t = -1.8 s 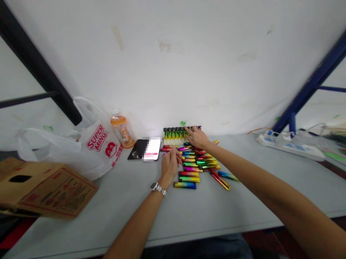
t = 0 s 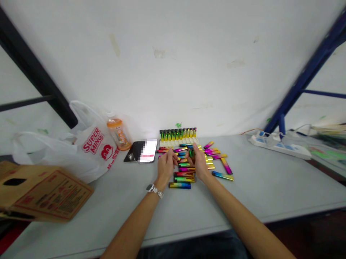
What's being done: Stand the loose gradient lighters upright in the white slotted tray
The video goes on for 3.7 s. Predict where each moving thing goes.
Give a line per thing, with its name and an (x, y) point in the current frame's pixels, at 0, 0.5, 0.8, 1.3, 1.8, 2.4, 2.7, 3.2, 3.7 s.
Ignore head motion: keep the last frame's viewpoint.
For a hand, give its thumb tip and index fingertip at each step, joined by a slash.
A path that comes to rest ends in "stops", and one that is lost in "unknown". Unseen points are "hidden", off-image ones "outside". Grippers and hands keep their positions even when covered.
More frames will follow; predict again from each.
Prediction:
green-gold gradient lighter: (191, 154) (193, 155) (193, 155) (193, 155) (191, 155) (195, 151) (194, 150) (188, 138) (184, 134)
right hand: (193, 144)/(187, 158) (194, 146)/(192, 159) (194, 145)/(191, 157) (194, 147)/(191, 158) (190, 145)/(187, 149) (192, 147)/(192, 153) (191, 146)/(190, 145) (187, 137)/(188, 134) (184, 132)/(183, 132)

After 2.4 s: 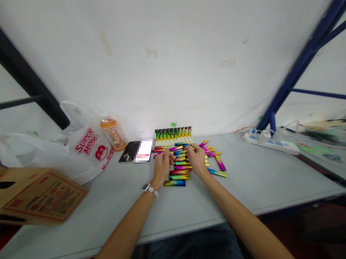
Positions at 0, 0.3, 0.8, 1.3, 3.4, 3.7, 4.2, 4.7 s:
green-gold gradient lighter: (190, 150) (189, 148) (183, 137) (180, 133) stops
right hand: (188, 145)/(187, 151) (186, 144)/(185, 143) (182, 136)/(183, 133) (180, 131)/(179, 131) unknown

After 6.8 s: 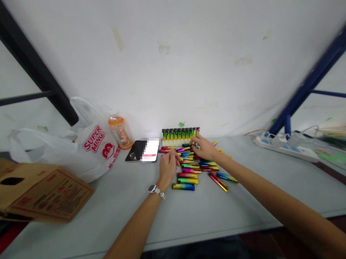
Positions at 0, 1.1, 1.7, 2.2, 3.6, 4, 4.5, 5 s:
green-gold gradient lighter: (191, 166) (192, 160) (201, 143) (203, 156) (204, 150) (207, 153) stops
right hand: (194, 147)/(190, 144) (195, 164)/(197, 163) (195, 144)/(195, 149) (200, 144)/(196, 156) (197, 147)/(197, 153) (201, 149)/(204, 158) stops

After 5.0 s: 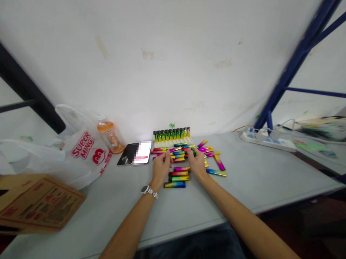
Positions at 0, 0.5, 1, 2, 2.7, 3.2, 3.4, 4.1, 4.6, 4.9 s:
green-gold gradient lighter: (194, 152) (190, 142) (187, 131) (186, 132) stops
green-gold gradient lighter: (179, 179) (179, 179) (179, 179) (179, 179) (179, 179) (179, 179) (179, 179) (181, 173) (188, 150) (189, 147)
blue-gold gradient lighter: (175, 185) (175, 185) (175, 185) (175, 185) (175, 185) (175, 185) (175, 185) (176, 188) (179, 174) (178, 173)
left hand: (169, 151)/(172, 163) (171, 151)/(173, 163) (172, 151)/(174, 163) (172, 151)/(173, 163) (171, 152)/(173, 163) (171, 152)/(173, 163) (170, 152)/(173, 163) (171, 153)/(173, 159) (178, 148)/(179, 147) (174, 145)/(176, 145)
right hand: (188, 148)/(191, 158) (187, 144)/(188, 142) (188, 131)/(187, 129) (186, 129)/(184, 129) (186, 130)/(184, 131) (187, 134)/(183, 129) (185, 140)/(183, 135) (182, 177)/(183, 174) (187, 149)/(185, 150) (185, 146)/(185, 148)

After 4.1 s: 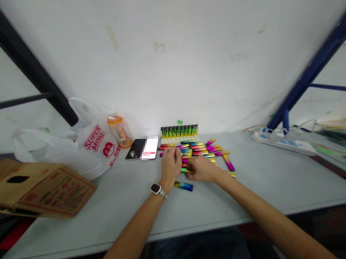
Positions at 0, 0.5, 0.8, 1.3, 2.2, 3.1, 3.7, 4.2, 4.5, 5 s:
green-gold gradient lighter: (188, 170) (197, 148) (197, 144) (188, 148) (186, 151) (186, 151) (186, 151) (189, 153) (196, 147) (203, 132)
blue-gold gradient lighter: (183, 186) (187, 171) stops
left hand: (179, 150)/(181, 156) (187, 145)/(187, 144) (183, 142)/(184, 142) (193, 146)/(192, 145) (191, 147)/(189, 158) (192, 147)/(190, 158) (190, 147)/(189, 157) (185, 146)/(193, 152) (196, 150)/(192, 145) (192, 148)/(192, 147)
right hand: (190, 175)/(191, 172) (195, 146)/(193, 147) (194, 144)/(194, 146) (195, 139)/(183, 145) (198, 143)/(192, 156) (197, 145)/(193, 158) (196, 145)/(193, 158) (188, 154)/(188, 150) (201, 143)/(202, 142) (203, 131)/(204, 129)

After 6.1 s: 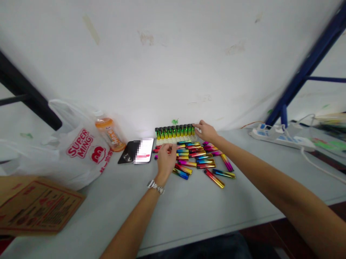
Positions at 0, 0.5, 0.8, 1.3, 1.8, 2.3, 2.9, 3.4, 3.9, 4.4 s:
red-gold gradient lighter: (197, 154) (195, 155) (193, 155) (191, 146) (199, 154) (198, 154) (196, 157) (196, 156) (189, 156) (167, 142)
left hand: (174, 145)/(176, 149) (168, 152)/(170, 153) (173, 154)/(175, 154) (173, 153)/(176, 153) (177, 154)/(179, 154) (178, 155)/(180, 155) (179, 156)/(181, 156) (179, 156)/(181, 157) (179, 157)/(181, 158) (170, 158)/(173, 159)
right hand: (196, 130)/(193, 125) (189, 145)/(185, 141) (193, 159)/(191, 154) (192, 137)/(191, 140) (198, 142)/(197, 156) (198, 146)/(196, 156) (197, 143)/(193, 159) (195, 148)/(193, 156) (188, 146)/(186, 153) (167, 139)/(167, 136)

